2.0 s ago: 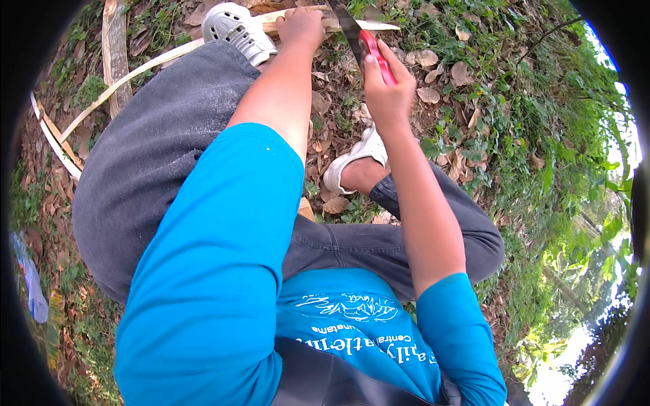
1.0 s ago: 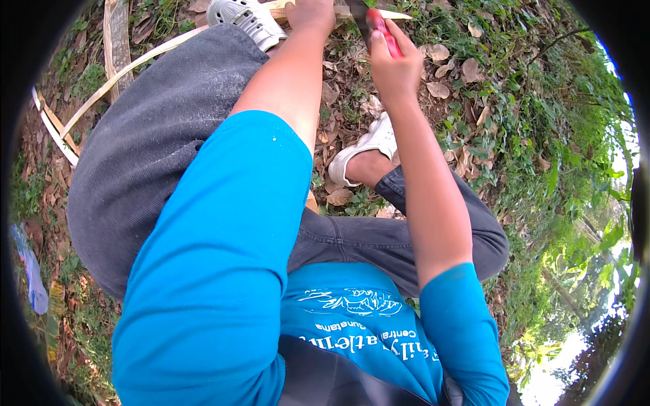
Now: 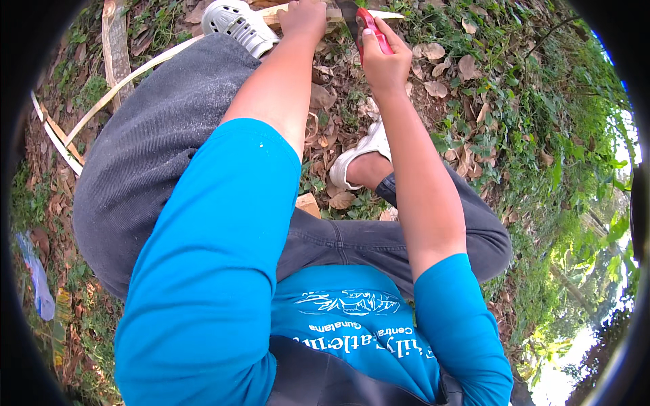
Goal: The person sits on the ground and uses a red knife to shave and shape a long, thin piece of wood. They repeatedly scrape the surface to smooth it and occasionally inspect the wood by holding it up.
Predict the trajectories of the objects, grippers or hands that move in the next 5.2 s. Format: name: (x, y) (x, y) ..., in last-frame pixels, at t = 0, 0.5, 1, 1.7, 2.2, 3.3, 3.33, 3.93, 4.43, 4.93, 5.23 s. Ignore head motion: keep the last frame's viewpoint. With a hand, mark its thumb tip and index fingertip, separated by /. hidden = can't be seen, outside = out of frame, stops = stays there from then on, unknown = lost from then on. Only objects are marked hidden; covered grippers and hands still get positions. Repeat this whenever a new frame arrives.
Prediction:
red-handled hand saw: (355, 20) (349, 27) (353, 11) (348, 26) (353, 10) (359, 39) (364, 43) (353, 29) (355, 47) (359, 53) (357, 48)
long thin pointed wood strip: (196, 41) (192, 43) (197, 42) (203, 43) (203, 44) (194, 46) (195, 45) (192, 46) (188, 48) (191, 50) (187, 54)
left hand: (322, 17)/(320, 14) (312, 13)/(313, 8) (316, 17)/(316, 4) (318, 30)/(317, 6) (333, 23)/(323, 9) (326, 17)/(312, 7) (327, 16)/(313, 6) (318, 10)/outside (312, 13)/(309, 5) (303, 17)/(307, 13) (301, 23)/(304, 11)
right hand: (367, 35)/(378, 23) (356, 50)/(367, 35) (366, 21)/(372, 12) (353, 60)/(368, 37) (370, 26)/(371, 16) (368, 63)/(379, 43) (374, 69)/(385, 49) (362, 55)/(371, 36) (363, 85)/(374, 62) (364, 92)/(374, 68) (360, 83)/(369, 62)

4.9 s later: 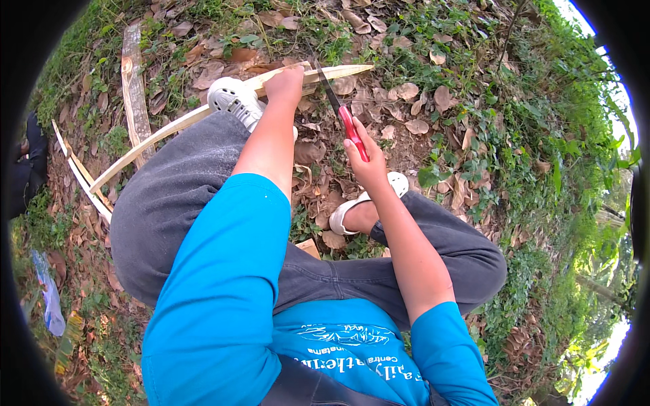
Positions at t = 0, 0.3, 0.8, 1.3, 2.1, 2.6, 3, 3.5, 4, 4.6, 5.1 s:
red-handled hand saw: (338, 109) (334, 104) (329, 99) (343, 118) (330, 91) (318, 111) (350, 121) (327, 82) (338, 115) (344, 121) (401, 109)
right hand: (346, 143)/(353, 120) (340, 135)/(347, 115) (335, 131)/(345, 108) (356, 153)/(365, 128) (336, 122)/(346, 102) (337, 137)/(340, 114) (365, 161)/(372, 134) (336, 102)/(345, 87) (345, 151)/(355, 130) (359, 156)/(368, 130) (425, 175)/(438, 131)

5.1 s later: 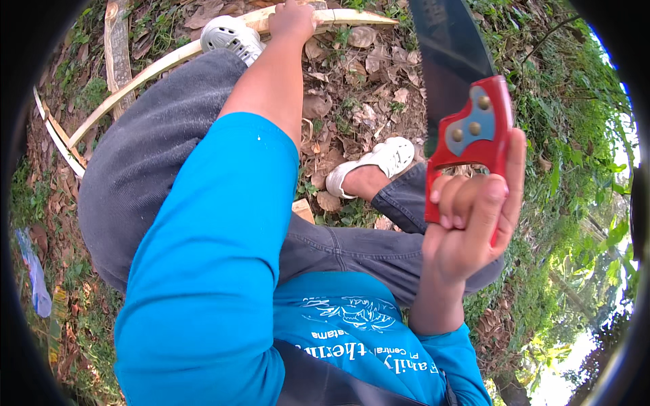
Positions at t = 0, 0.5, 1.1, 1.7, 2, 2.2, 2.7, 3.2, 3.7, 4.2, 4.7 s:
red-handled hand saw: (459, 86) (359, 41) (375, 66) (358, 74) (369, 69) (352, 36) (370, 73) (354, 47) (373, 68) (351, 34) (361, 44)
left hand: (307, 16)/(302, 17) (328, 24)/(313, 10) (324, 21)/(315, 11) (322, 12)/(316, 9) (315, 13)/(310, 9) (320, 15)/(315, 10) (316, 13)/(310, 7) (314, 17)/(310, 5) (310, 14)/(306, 8) (323, 23)/(314, 9) (325, 23)/(316, 9)
right hand: (475, 171)/(492, 123) (373, 67)/(380, 51) (394, 99)/(402, 77) (358, 115)/(374, 92) (385, 99)/(394, 72) (365, 62)/(375, 44) (382, 114)/(394, 88) (362, 80)/(375, 59) (389, 102)/(400, 73) (344, 66)/(359, 45) (371, 68)/(380, 47)

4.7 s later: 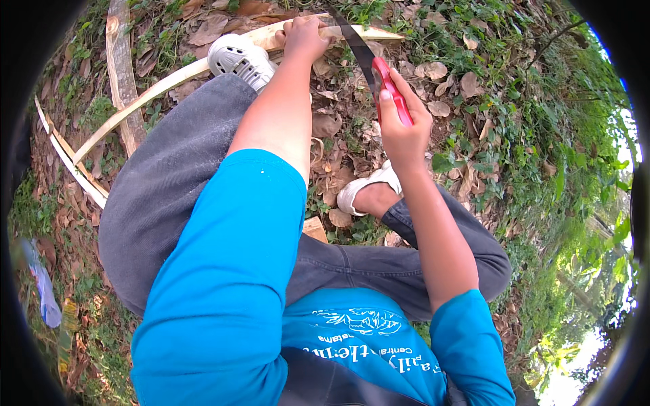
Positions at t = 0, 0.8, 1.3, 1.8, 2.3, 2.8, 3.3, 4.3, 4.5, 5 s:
red-handled hand saw: (371, 66) (356, 29) (366, 39) (360, 49) (360, 47) (384, 93) (353, 54) (365, 56) (363, 71) (381, 63)
long thin pointed wood strip: (201, 65) (196, 70) (197, 63) (197, 61) (201, 58) (200, 59) (201, 59) (208, 55) (213, 53) (216, 50)
left hand: (331, 38)/(322, 23) (314, 35)/(306, 22) (310, 39)/(310, 22) (316, 40)/(311, 23) (322, 39)/(312, 25) (321, 37)/(310, 23) (321, 36)/(313, 22) (330, 34)/(322, 19) (339, 33)/(327, 21) (338, 32)/(329, 21)
right hand: (381, 91)/(389, 69) (356, 75)/(371, 55) (374, 75)/(384, 61) (364, 86)/(376, 71) (362, 84)/(377, 67) (398, 139)/(411, 107) (350, 91)/(366, 64) (359, 97)/(379, 74) (353, 109)/(376, 87) (396, 92)/(405, 73)

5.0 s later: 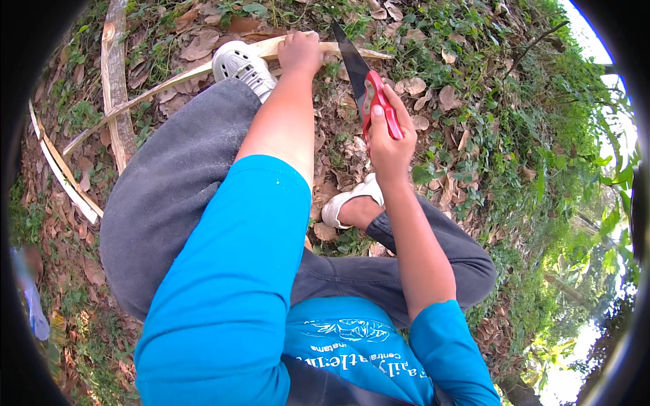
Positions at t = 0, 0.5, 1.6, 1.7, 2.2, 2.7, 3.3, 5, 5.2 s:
red-handled hand saw: (363, 81) (359, 62) (356, 58) (350, 55) (352, 67) (352, 61) (341, 83) (363, 76) (363, 87)
right hand: (376, 108)/(385, 90) (371, 74)/(376, 64) (364, 80)/(377, 67) (367, 78)/(382, 62) (354, 94)/(365, 77) (365, 84)/(361, 73) (336, 123)/(335, 111) (378, 107)/(369, 100) (380, 117)/(372, 109)

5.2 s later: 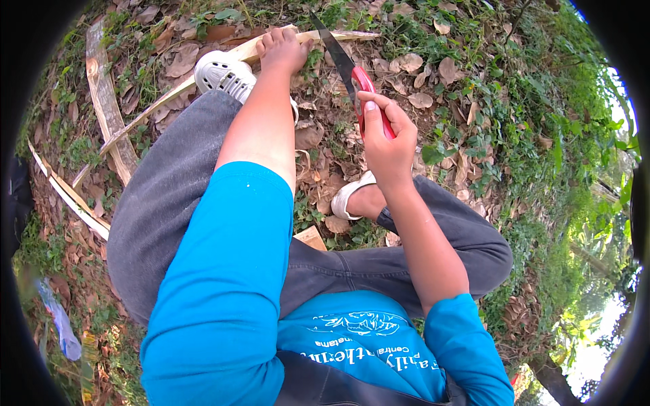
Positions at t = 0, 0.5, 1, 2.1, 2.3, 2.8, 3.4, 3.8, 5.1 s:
red-handled hand saw: (349, 73) (347, 79) (365, 66) (459, 169) (440, 152) (462, 165) stops
long thin pointed wood strip: (189, 82) (190, 81) (193, 81) (193, 54) (163, 59) hidden outside (420, 131) (395, 124)
left hand: (310, 42)/(287, 32) (311, 41)/(288, 29) (311, 41)/(290, 30) (266, 11)/outside outside unknown
right hand: (369, 104)/(360, 96) (364, 115)/(357, 106) (407, 65)/(396, 59) (454, 195)/(454, 188) (445, 189)/(445, 184) (574, 191)/(569, 107) (509, 150)/(516, 152) (479, 192)/(483, 190) (449, 176)/(455, 174)

